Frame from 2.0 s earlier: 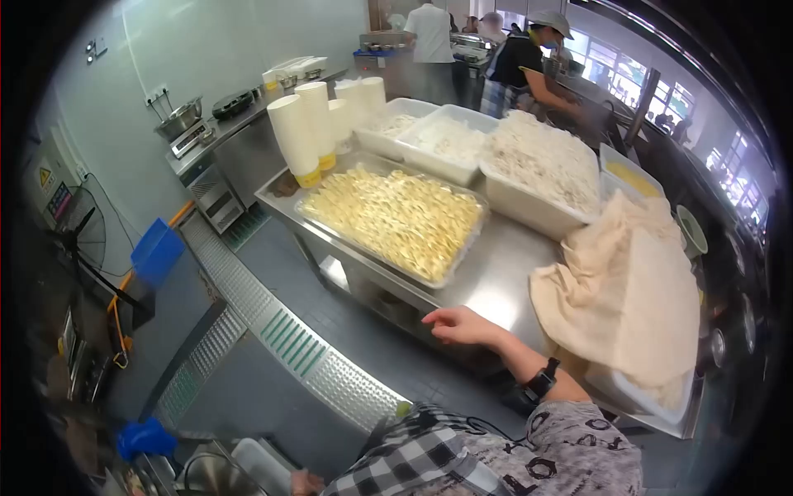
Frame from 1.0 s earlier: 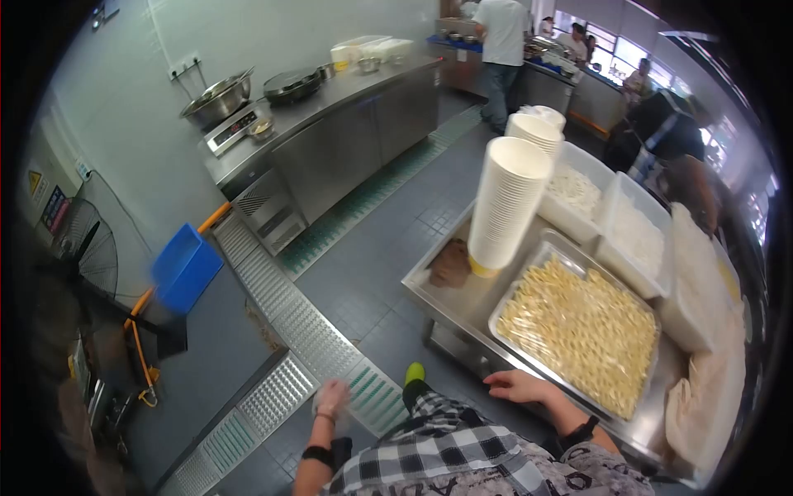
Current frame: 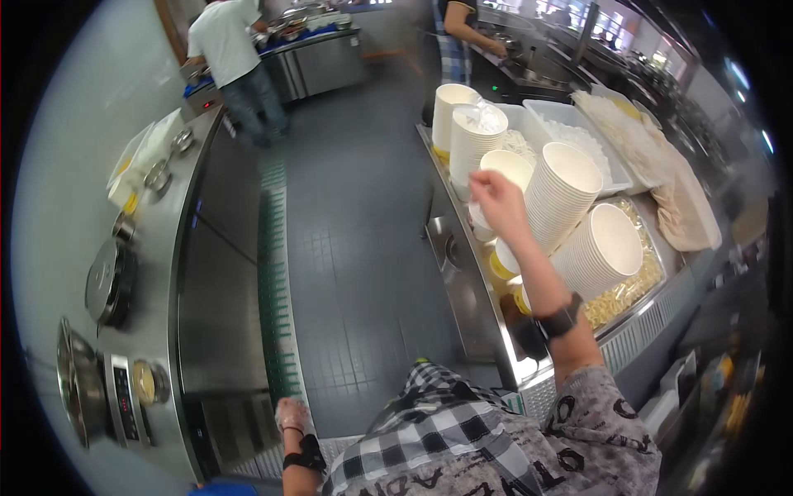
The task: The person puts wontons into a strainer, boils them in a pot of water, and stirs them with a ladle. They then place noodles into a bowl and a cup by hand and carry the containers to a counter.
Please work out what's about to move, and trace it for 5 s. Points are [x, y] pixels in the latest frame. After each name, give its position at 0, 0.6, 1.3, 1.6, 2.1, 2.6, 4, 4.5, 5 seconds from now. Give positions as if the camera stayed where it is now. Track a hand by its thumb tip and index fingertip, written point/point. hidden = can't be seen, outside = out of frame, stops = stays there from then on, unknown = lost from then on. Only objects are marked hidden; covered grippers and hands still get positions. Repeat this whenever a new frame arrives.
clear disposable plastic glove: [481, 118] [482, 106] [492, 82] [505, 88] [523, 78] [545, 83] [516, 173] [507, 160] [503, 175]
crumpled clear plastic gloves: [480, 123] [480, 123] [474, 116] [474, 128] [494, 138] [471, 95] [479, 123] stops
left hand: [293, 397]/[291, 399] [265, 292]/[264, 293] [415, 86]/[419, 83] [486, 126]/[496, 119] [477, 145]/[491, 143] [481, 79]/[498, 82] [477, 92]/[492, 96] [487, 136]/[513, 129] [498, 154]/[525, 150]
right hand: [475, 187]/[474, 175] [486, 111]/[497, 107] [517, 85]/[519, 78] [526, 81]/[528, 80] [551, 83]/[552, 74] [566, 92]/[569, 81] [517, 148]/[539, 141] [508, 134]/[537, 122] [510, 154]/[521, 153]

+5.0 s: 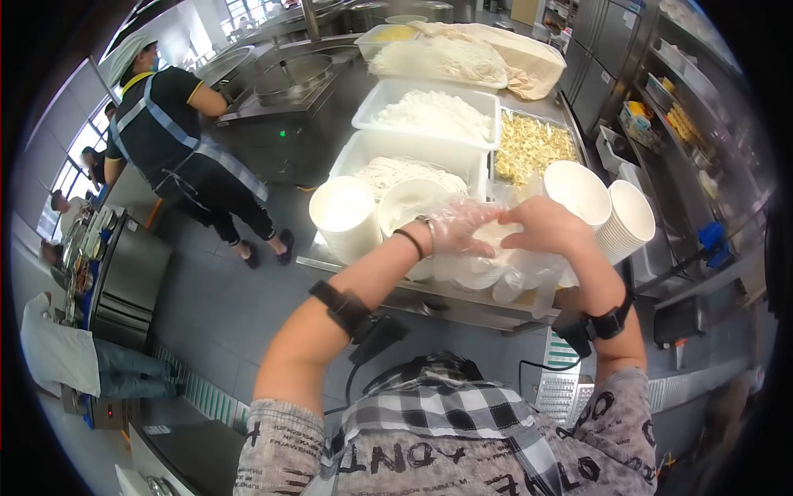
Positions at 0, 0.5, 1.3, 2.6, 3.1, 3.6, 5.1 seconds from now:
clear disposable plastic glove: [527, 267] [504, 260] [498, 162] [335, 229] [370, 198] [389, 204] [410, 248]
left hand: [498, 250]/[504, 213] [482, 219]/[516, 205] [489, 152]/[499, 138] [264, 182]/[265, 198] [278, 182]/[279, 202] [377, 218]/[363, 231] [387, 202]/[389, 197]
right hand: [511, 241]/[507, 221] [495, 244]/[486, 235] [524, 136]/[514, 119] [414, 197]/[406, 191] [429, 178]/[440, 188] [425, 193]/[431, 208] [443, 227]/[447, 223]

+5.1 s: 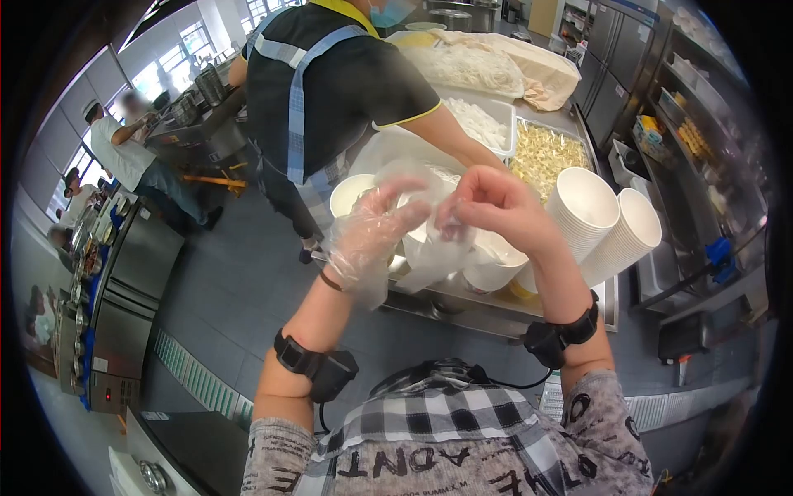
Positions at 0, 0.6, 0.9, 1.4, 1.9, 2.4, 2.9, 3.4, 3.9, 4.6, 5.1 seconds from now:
clear disposable plastic glove: [431, 236] [413, 231] [413, 257] [446, 219] [608, 271] [687, 319] [672, 268] [660, 214] [648, 184] [608, 139] [574, 134]
left hand: [411, 192]/[414, 189] [358, 172]/[352, 171] [440, 229]/[424, 239] [408, 224]/[403, 218] [623, 314]/[630, 306] [688, 345]/[692, 341] [684, 282]/[684, 276] [671, 225]/[670, 222] [663, 200]/[663, 192] [627, 151]/[624, 147] [596, 139]/[595, 135]
right hand: [463, 217]/[467, 214] [461, 201]/[470, 207] [420, 248]/[439, 238] [517, 215]/[518, 207] [615, 321]/[617, 305] [687, 346]/[687, 337] [681, 283]/[680, 272] [668, 225]/[661, 224] [654, 178]/[643, 177] [610, 127]/[596, 131] [566, 118]/[554, 132]

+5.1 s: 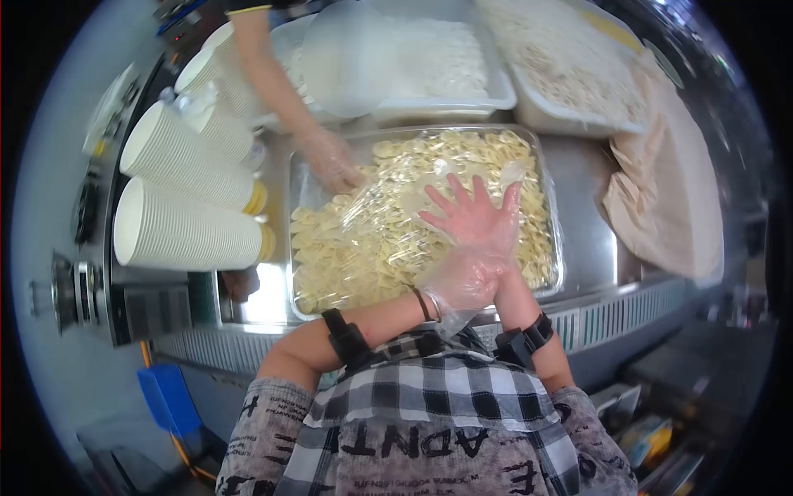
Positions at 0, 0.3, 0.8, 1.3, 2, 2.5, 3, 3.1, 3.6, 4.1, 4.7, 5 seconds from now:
sheet of clear plastic wrap: [415, 223] [420, 219] [429, 252] [397, 276] [382, 252] stops
handful of wontons: hidden hidden hidden [328, 246] [359, 227] [345, 208] [329, 204] [321, 195] [325, 205] [315, 166] [268, 143] [276, 156]
left hand: [491, 271]/[505, 271] [317, 231]/[313, 213] [350, 278]/[339, 264] [310, 275]/[312, 272] [331, 220]/[321, 232] [323, 202]/[323, 209] [324, 231]/[305, 199] [326, 236]/[301, 204] [314, 212]/[307, 210] [314, 177]/[299, 166] [259, 135]/[265, 128] [308, 230]/[302, 218]
right hand: [513, 185]/[472, 174] [358, 224]/[346, 187] [479, 288]/[471, 288] [303, 226]/[300, 209] [358, 202]/[360, 197] [362, 204]/[346, 188] [342, 197]/[324, 168] [338, 183]/[324, 154] [331, 168]/[337, 173] [317, 176]/[332, 157] [261, 117]/[242, 103] [350, 184]/[354, 181]

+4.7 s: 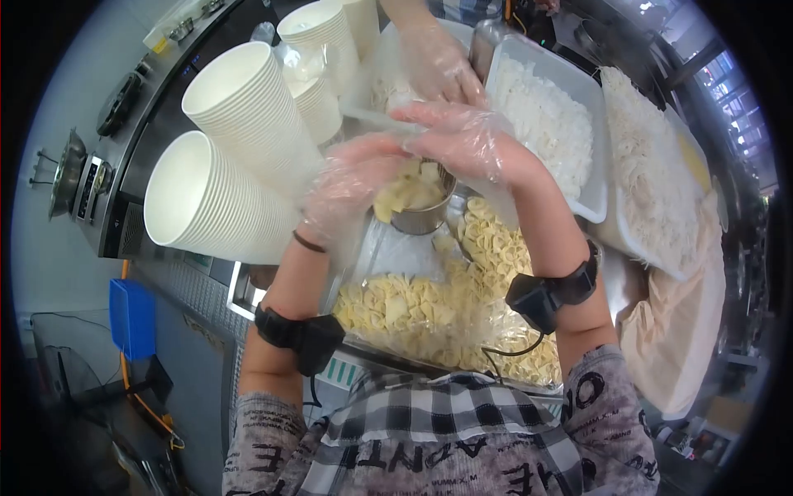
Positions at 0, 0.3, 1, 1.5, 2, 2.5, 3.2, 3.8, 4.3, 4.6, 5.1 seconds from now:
handful of wontons: [409, 190] [409, 209] [409, 209] [409, 209] hidden hidden hidden hidden hidden hidden hidden
handful of wontons: hidden [408, 296] [413, 300] [412, 293] [410, 220] [409, 205] [409, 205] [409, 205] [409, 205] hidden hidden
handful of wontons: hidden hidden hidden hidden hidden hidden [440, 288] [440, 288] [424, 284] [416, 206] hidden
left hand: [392, 164]/[399, 156] [378, 268]/[374, 250] [390, 315]/[384, 290] [393, 280]/[408, 272] [393, 227]/[391, 195] [345, 166]/[341, 153] [364, 145]/[361, 140] [378, 287]/[375, 276] [417, 280]/[416, 259] [418, 235]/[415, 203] [422, 220]/[416, 186]
right hand: [410, 149]/[390, 114] [454, 255]/[454, 248] [433, 275]/[433, 252] [413, 261]/[412, 259] [428, 182]/[429, 174] [475, 211]/[476, 211] [437, 254]/[459, 243] [451, 239]/[453, 231] [428, 259]/[424, 261] [426, 211]/[419, 195] [427, 223]/[412, 193]

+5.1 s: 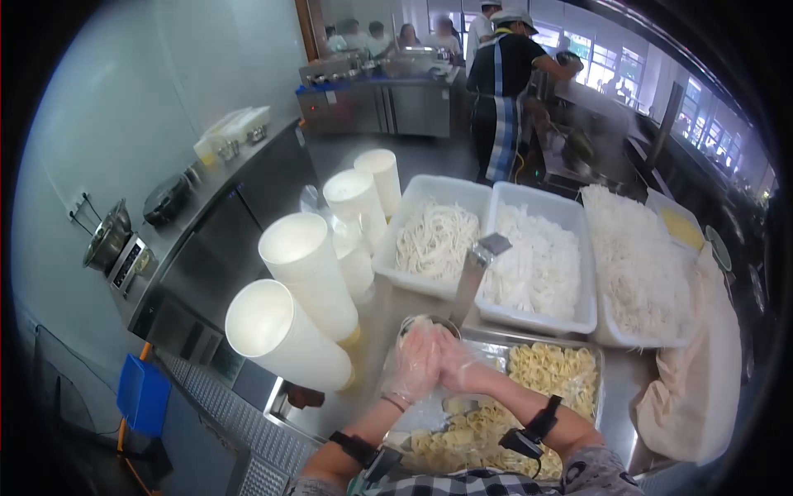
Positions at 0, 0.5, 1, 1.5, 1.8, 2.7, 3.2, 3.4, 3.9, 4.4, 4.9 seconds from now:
perforated metal strainer with long handle: [429, 337] [429, 350] [387, 440] [147, 438] [132, 389] [190, 214] [272, 138] [306, 122] [393, 107] [470, 105] [518, 117]
left hand: [438, 356]/[434, 331] [447, 356]/[439, 328] [351, 419]/[340, 389] [153, 418]/[153, 400] [146, 381]/[148, 366] [203, 208]/[214, 215] [281, 136]/[293, 145] [313, 122]/[324, 131] [392, 102]/[398, 107] [455, 116]/[462, 118] [484, 128]/[492, 131]
right hand: [442, 358]/[430, 336] [443, 284]/[443, 287] [395, 343]/[395, 350] [121, 371]/[137, 378] [115, 333]/[130, 347] [200, 178]/[207, 189] [294, 114]/[294, 123] [332, 100]/[332, 110] [425, 90]/[427, 94] [499, 93]/[500, 98] [549, 102]/[548, 108]

